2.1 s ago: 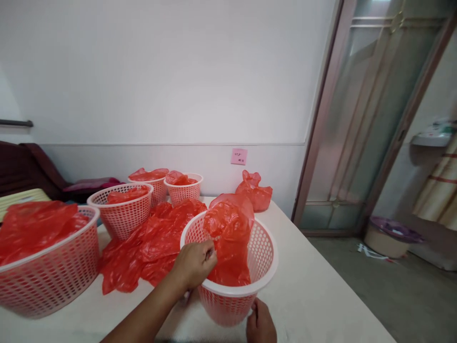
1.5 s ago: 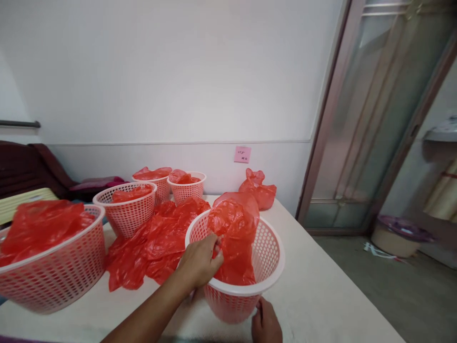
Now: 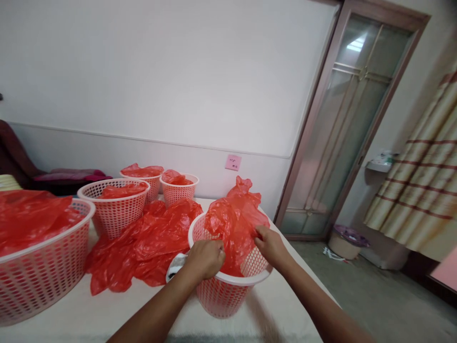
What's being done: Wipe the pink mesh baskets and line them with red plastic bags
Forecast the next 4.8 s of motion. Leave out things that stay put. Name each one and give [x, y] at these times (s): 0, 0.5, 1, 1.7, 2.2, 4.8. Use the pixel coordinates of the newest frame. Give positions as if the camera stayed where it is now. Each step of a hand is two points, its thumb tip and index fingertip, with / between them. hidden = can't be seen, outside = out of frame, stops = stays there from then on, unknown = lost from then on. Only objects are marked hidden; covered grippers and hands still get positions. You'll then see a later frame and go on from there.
right hand: [258, 238]/[256, 240] [266, 227]/[262, 230] [264, 249]/[264, 256] [280, 235]/[277, 237] [276, 253]/[264, 251] unknown

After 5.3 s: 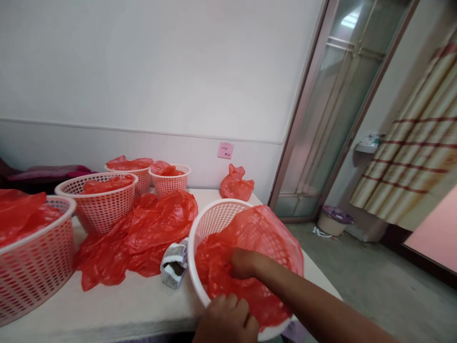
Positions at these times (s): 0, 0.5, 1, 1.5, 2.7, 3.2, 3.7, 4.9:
pink mesh basket: [239, 270] [230, 248] [227, 250] [230, 247] [234, 256] stops
red plastic bag: [250, 265] [239, 241] [236, 244] [238, 240] [242, 240] [240, 239] stops
left hand: [248, 312]/[244, 329] [225, 289]/[232, 285] [211, 291]/[223, 280] [216, 283]/[226, 276] [221, 216]/[218, 220] [203, 212]/[199, 220] unknown
right hand: [223, 272]/[223, 266] [247, 272]/[248, 281] [242, 297]/[249, 295] [250, 278]/[252, 286] [259, 279]/[255, 281] [261, 278]/[257, 276] [259, 280]/[256, 273] [265, 268]/[263, 274]

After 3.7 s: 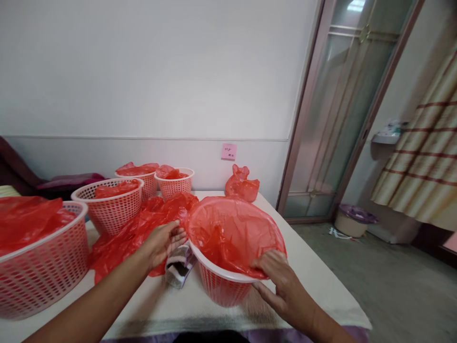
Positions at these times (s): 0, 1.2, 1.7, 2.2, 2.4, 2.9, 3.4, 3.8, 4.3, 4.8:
pink mesh basket: [231, 253] [232, 254] [231, 255] [229, 255] [229, 255] [229, 256] [228, 255] [230, 255] [245, 275] [242, 275]
red plastic bag: [235, 238] [236, 235] [234, 235] [232, 236] [233, 236] [232, 233] [231, 238] [233, 245] [248, 276] [243, 278]
right hand: [255, 280]/[251, 272] [259, 266]/[258, 273] [247, 261]/[256, 274] [245, 274]/[249, 277] [257, 261]/[261, 266] [251, 248]/[239, 235] [258, 271]/[254, 277] [264, 295]/[263, 300] [273, 227]/[273, 211] [273, 224]/[267, 221]

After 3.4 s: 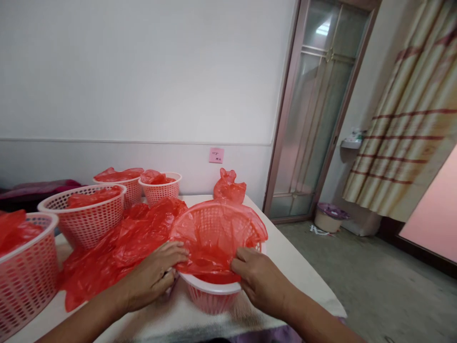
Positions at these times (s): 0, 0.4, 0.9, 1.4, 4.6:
pink mesh basket: [216, 259] [217, 259] [232, 279] [229, 279] [211, 265]
red plastic bag: [218, 242] [220, 248] [234, 279] [229, 281] [212, 242]
left hand: [174, 270]/[189, 260] [181, 282]/[190, 262] [178, 322]/[196, 307] [176, 269]/[182, 254] [167, 241]/[168, 238]
right hand: [243, 273]/[240, 280] [248, 296]/[248, 301] [257, 228]/[257, 213] [257, 225]/[252, 223] [249, 223]/[248, 209]

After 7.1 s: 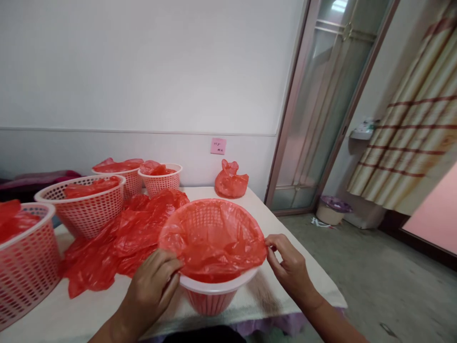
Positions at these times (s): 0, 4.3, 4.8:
pink mesh basket: [212, 259] [206, 255] [198, 255]
red plastic bag: [213, 240] [212, 242] [200, 239]
right hand: [269, 247]/[265, 247] [212, 281]/[221, 289] [211, 276]/[204, 260]

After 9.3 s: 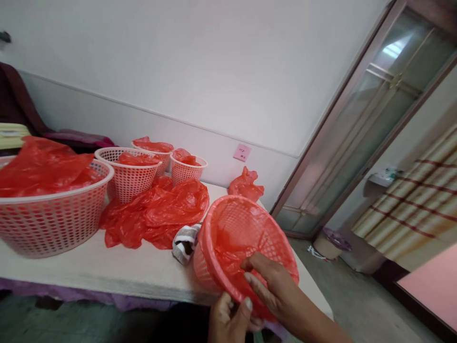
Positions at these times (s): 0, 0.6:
pink mesh basket: [243, 255] [231, 243]
red plastic bag: [248, 252] [236, 227]
right hand: [246, 272]/[243, 275] [243, 264]/[235, 261]

